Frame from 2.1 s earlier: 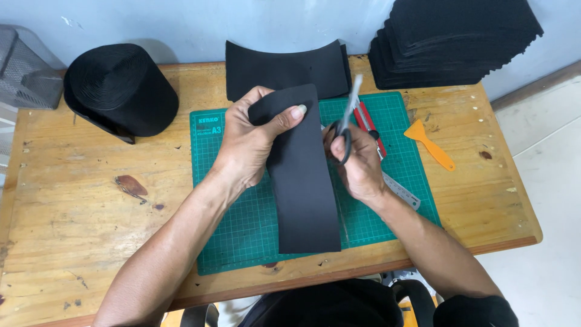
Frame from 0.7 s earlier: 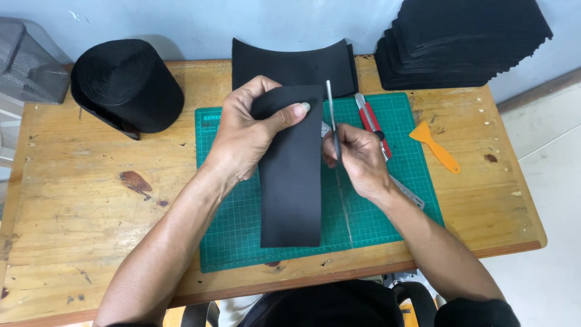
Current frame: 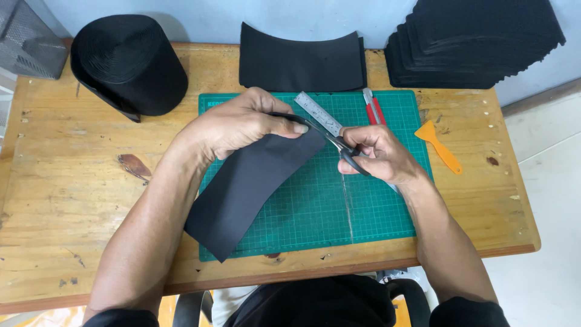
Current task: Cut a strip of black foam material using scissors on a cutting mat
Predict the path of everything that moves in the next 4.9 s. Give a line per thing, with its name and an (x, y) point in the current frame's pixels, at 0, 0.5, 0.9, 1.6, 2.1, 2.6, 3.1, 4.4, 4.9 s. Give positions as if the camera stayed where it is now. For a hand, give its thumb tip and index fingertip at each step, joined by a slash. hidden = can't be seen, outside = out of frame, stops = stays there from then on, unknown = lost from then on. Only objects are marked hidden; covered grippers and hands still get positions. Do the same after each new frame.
black foam strip: (254, 180) (264, 187) (270, 173) (281, 175) (281, 140) (284, 159) (283, 178) (305, 106) (265, 92)
black-handled scissors: (338, 144) (350, 119) (355, 116) (368, 102) (382, 105) (404, 104) (374, 103) (411, 94) (382, 101)
left hand: (305, 129)/(301, 135) (310, 137)/(306, 143) (300, 104)/(296, 119) (326, 133)/(325, 118) (290, 58)/(268, 52) (305, 79)/(286, 77) (326, 126)/(319, 116) (387, 180)/(349, 176) (338, 126)/(324, 110)
right hand: (333, 170)/(352, 166) (339, 137)/(337, 136) (338, 139)/(347, 124) (348, 125)/(357, 115) (371, 128)/(357, 140) (397, 131)/(360, 121) (351, 125)/(374, 108) (382, 106)/(407, 102) (357, 117)/(389, 100)

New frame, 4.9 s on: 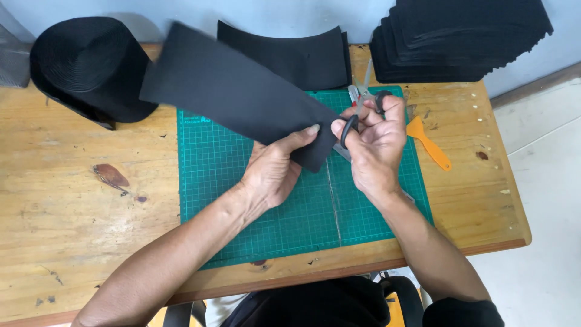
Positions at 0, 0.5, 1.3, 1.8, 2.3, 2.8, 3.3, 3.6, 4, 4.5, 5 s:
black foam strip: (241, 95) (240, 87) (137, 57) (149, 56) (151, 62) (173, 57) (190, 71) (191, 72) (189, 74) (192, 65) (191, 63)
black-handled scissors: (363, 102) (352, 107) (320, 138) (321, 137) (319, 138) (318, 138) (315, 141) (315, 144) stops
left hand: (318, 129)/(304, 113) (335, 129)/(320, 128) (292, 95)/(273, 74) (297, 100)/(282, 84) (294, 105)/(282, 92) (302, 111)/(284, 91) (303, 111)/(286, 113) (297, 115)/(287, 123) (303, 112)/(291, 113) (305, 116)/(295, 121) (305, 115)/(293, 126)
right hand: (338, 118)/(370, 101) (331, 130)/(359, 109) (307, 160)/(318, 169) (306, 157)/(320, 169) (305, 160)/(319, 169) (304, 160)/(314, 170) (300, 161)/(304, 173) (299, 161)/(301, 173) (297, 163)/(297, 175) (302, 163)/(300, 172) (304, 166)/(300, 174)

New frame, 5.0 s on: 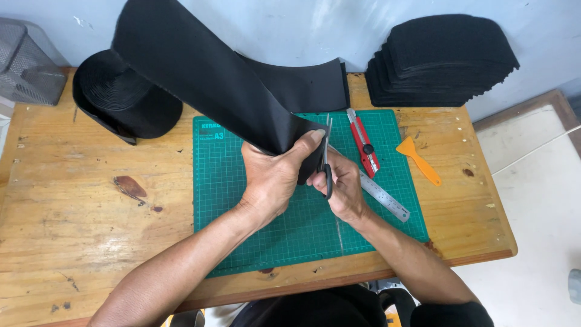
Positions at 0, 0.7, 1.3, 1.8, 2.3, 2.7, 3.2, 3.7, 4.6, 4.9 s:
black foam strip: (222, 86) (237, 75) (238, 77) (242, 75) (254, 73) (257, 73) (263, 76) (268, 76) (264, 75) (262, 75)
black-handled scissors: (327, 158) (327, 156) (326, 154) (324, 155) (322, 155) (321, 156) (319, 159) (317, 161) stops
left hand: (316, 131)/(306, 140) (310, 129)/(307, 146) (315, 124)/(308, 136) (311, 128)/(305, 133) (302, 131)/(295, 131) (301, 133)/(291, 131) (299, 133)/(290, 128) (296, 139)/(288, 133) (289, 134)/(280, 126) (291, 134)/(283, 127)
right hand: (315, 175)/(309, 183) (322, 176)/(311, 182) (318, 173)/(310, 181) (315, 175)/(311, 184) (315, 176)/(312, 185) (314, 178)/(315, 188) (313, 182)/(317, 192) (310, 182)/(316, 193) stops

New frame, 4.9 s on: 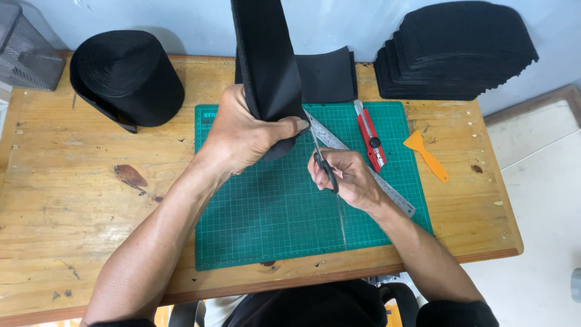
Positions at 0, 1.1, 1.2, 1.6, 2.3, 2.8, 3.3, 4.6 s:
black foam strip: (268, 62) (218, 49) (221, 48) (239, 55) (253, 59) (254, 61) (255, 61) (253, 70)
black-handled scissors: (319, 153) (332, 145) (330, 145) (327, 148) (325, 150) (325, 150) (323, 149) (370, 127)
left hand: (297, 125)/(289, 117) (313, 99)/(295, 99) (316, 100)/(299, 100) (313, 104)/(296, 106) (304, 112)/(295, 116) (300, 112)/(294, 115) (292, 113)/(289, 116) (317, 122)/(307, 122)
right hand: (312, 177)/(320, 190) (323, 168)/(325, 179) (323, 171)/(324, 181) (318, 173)/(321, 182) (316, 172)/(323, 183) (315, 171)/(323, 184) (311, 166)/(326, 180) (345, 145)/(345, 125)

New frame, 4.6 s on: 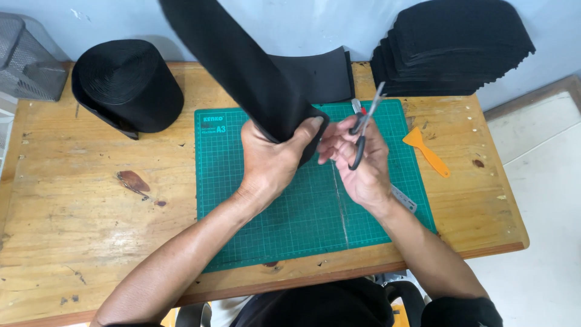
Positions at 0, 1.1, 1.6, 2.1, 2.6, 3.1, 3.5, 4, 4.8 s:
black foam strip: (247, 74) (111, 70) (131, 52) (137, 64) (161, 68) (181, 76) (179, 76) (182, 72) (229, 80)
black-handled scissors: (365, 125) (367, 119) (332, 144) (302, 131) (286, 129) (293, 130) (293, 130) (297, 130) (350, 96)
left hand: (313, 122)/(302, 123) (241, 51)/(220, 55) (270, 71)/(244, 68) (268, 73)/(242, 70) (273, 77)/(251, 78) (281, 89)/(263, 92) (281, 83)/(262, 84) (286, 90)/(268, 89) (322, 114)/(304, 101)
right hand: (341, 144)/(340, 124) (343, 132)/(351, 126) (318, 165)/(323, 175) (286, 149)/(290, 164) (272, 143)/(278, 161) (279, 145)/(284, 160) (278, 144)/(286, 162) (280, 143)/(288, 164) (325, 111)/(336, 102)

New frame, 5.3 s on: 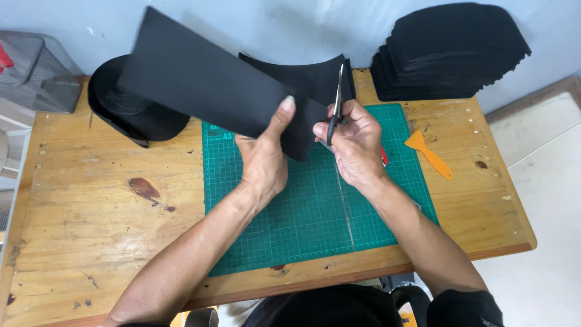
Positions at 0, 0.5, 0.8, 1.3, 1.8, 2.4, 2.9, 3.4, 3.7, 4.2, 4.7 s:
black foam strip: (227, 89) (216, 76) (284, 117) (268, 150) (273, 151) (287, 151) (291, 153) stops
black-handled scissors: (337, 107) (343, 102) (334, 114) (293, 146) (321, 130) (322, 141) stops
left hand: (294, 88)/(277, 91) (206, 56)/(191, 44) (288, 90)/(274, 90) (291, 96)/(282, 97) (286, 93)/(271, 91) (295, 108)/(284, 116) (303, 110)/(289, 115) (306, 112)/(292, 114) (307, 109)/(294, 111) (301, 109)/(286, 109) (304, 112)/(289, 112)
right hand: (316, 126)/(331, 115) (321, 125)/(332, 115) (311, 134)/(330, 117) (281, 169)/(295, 152) (308, 155)/(317, 164) (313, 158)/(320, 166) (312, 158)/(323, 168) (312, 159)/(321, 168) (314, 158)/(323, 168) (312, 160)/(324, 169) (312, 162)/(325, 173)

